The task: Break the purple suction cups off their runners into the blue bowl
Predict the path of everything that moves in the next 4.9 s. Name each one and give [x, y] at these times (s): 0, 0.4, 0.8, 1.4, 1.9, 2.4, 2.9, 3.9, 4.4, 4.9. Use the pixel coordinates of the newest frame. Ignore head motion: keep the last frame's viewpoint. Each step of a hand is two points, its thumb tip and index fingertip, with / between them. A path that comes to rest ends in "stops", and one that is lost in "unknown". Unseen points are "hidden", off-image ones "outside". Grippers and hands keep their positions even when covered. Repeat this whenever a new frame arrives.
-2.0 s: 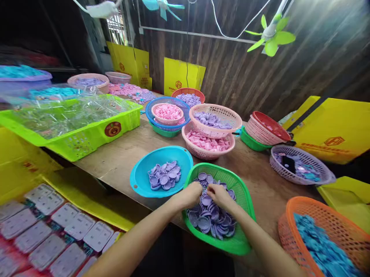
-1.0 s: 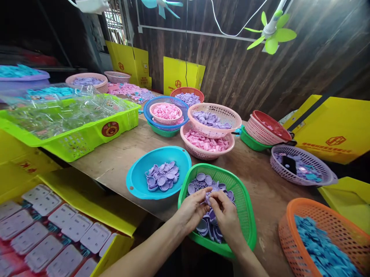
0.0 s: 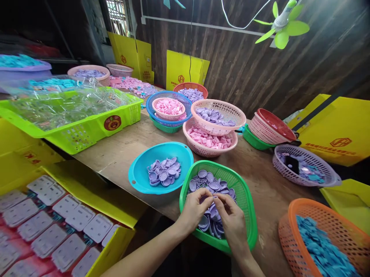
purple suction cup: [209, 200] [202, 199] [205, 197] [205, 196] [206, 198] [177, 166] hidden hidden hidden hidden
left hand: [214, 198]/[213, 203] [208, 196]/[210, 193] [210, 196]/[211, 199] [208, 195]/[210, 197] [206, 198]/[210, 199] [179, 171]/[181, 169] [201, 183]/[199, 182] [207, 191]/[210, 193] [204, 200]/[208, 197] [200, 194]/[206, 194]
right hand: [218, 200]/[214, 195] [218, 199]/[214, 196] [213, 199]/[211, 197] [213, 199]/[211, 199] [212, 199]/[210, 202] [206, 183]/[203, 184] [204, 190]/[201, 191] [210, 189]/[209, 199] unknown

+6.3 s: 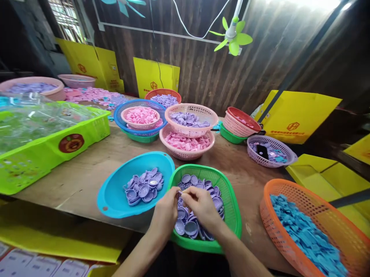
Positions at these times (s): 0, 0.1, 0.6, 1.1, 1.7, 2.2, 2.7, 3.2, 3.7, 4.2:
purple suction cup: [179, 194] [158, 180] hidden hidden hidden hidden hidden hidden hidden hidden
purple suction cup: hidden hidden hidden [193, 181] [192, 197] [189, 198] [190, 201] [188, 201] hidden hidden
left hand: [175, 193]/[179, 191] [158, 184]/[162, 182] [183, 178]/[188, 175] [188, 180]/[191, 178] [198, 195]/[198, 198] [193, 197]/[195, 199] [192, 199]/[197, 201] [188, 201]/[194, 203] [150, 182]/[151, 168] [194, 180]/[195, 182]
right hand: [188, 193]/[184, 198] [190, 189]/[186, 192] [188, 201]/[186, 202] [201, 190]/[200, 198] [201, 190]/[197, 194] [200, 199]/[197, 200] [197, 200]/[194, 201] [190, 201]/[189, 207] [186, 192]/[183, 188] [197, 200]/[195, 205]

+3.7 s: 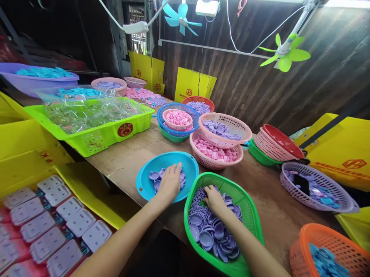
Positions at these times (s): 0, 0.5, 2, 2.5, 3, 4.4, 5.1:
left hand: [179, 176]/[182, 164] [217, 188]/[218, 190] [218, 205]/[221, 204] [218, 206]/[220, 210] [216, 205]/[224, 204] [195, 179]/[198, 168] [219, 199]/[220, 195]
right hand: [207, 196]/[204, 192] [217, 209]/[215, 213] [229, 206]/[225, 208] [224, 208]/[220, 209] [222, 208]/[219, 210] [208, 193]/[204, 194] [232, 207]/[230, 208]

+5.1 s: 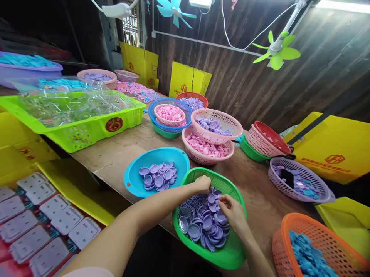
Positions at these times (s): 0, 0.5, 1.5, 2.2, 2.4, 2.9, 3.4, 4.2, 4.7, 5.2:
purple suction cup: hidden hidden [202, 192] [205, 205] [197, 199] [201, 198] [202, 196] [200, 198] [170, 169] hidden
left hand: [208, 194]/[209, 190] [208, 192]/[210, 190] [202, 196]/[205, 199] [203, 200]/[207, 202] [199, 196]/[202, 196] [198, 196]/[203, 196] [199, 194]/[202, 195] [198, 198]/[200, 194] [172, 175]/[173, 171] [198, 189]/[201, 186]
right hand: [219, 201]/[218, 202] [220, 192]/[218, 193] [204, 189]/[205, 188] [207, 193]/[206, 198] [210, 192]/[208, 194] [206, 196]/[204, 197] [207, 197]/[206, 200] [204, 198]/[204, 204] [206, 185]/[203, 188] [203, 190]/[202, 192]

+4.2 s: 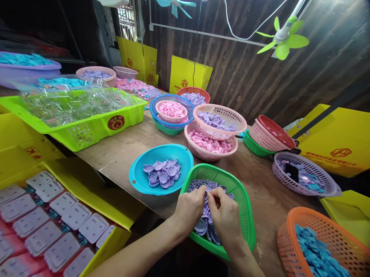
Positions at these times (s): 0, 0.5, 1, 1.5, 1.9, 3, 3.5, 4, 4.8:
purple suction cup: [206, 194] [174, 165] hidden hidden hidden hidden hidden hidden hidden
purple suction cup: hidden hidden hidden [209, 186] [209, 188] [181, 167] hidden hidden hidden
left hand: [203, 194]/[206, 190] [176, 171]/[177, 168] [203, 185]/[205, 182] [209, 189]/[213, 186] [209, 186]/[212, 190] [182, 169]/[182, 168] [204, 204]/[203, 203] [209, 197]/[209, 194] [209, 202]/[210, 207]
right hand: [210, 194]/[210, 200] [211, 181]/[208, 184] [208, 186]/[207, 188] [221, 180]/[218, 182] [217, 190]/[214, 188] [208, 180]/[205, 178] [207, 190]/[206, 192] [216, 186]/[216, 190] [218, 189]/[215, 189]

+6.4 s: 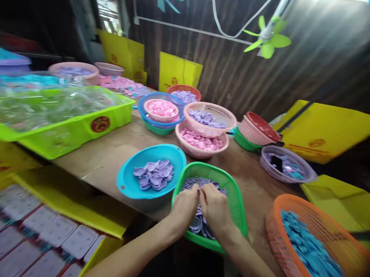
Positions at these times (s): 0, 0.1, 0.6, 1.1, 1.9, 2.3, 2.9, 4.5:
left hand: [196, 193]/[197, 193] [196, 194]/[199, 193] [169, 162]/[163, 156] [190, 196]/[190, 197] [192, 203]/[193, 199] [191, 201]/[196, 196] [191, 200]/[195, 199] [192, 208]/[191, 206]
right hand: [202, 191]/[199, 196] [203, 192]/[199, 196] [194, 184]/[194, 181] [196, 183]/[198, 184] [208, 196]/[207, 194] [200, 208]/[200, 202] [199, 206]/[195, 204] [197, 190]/[195, 191]

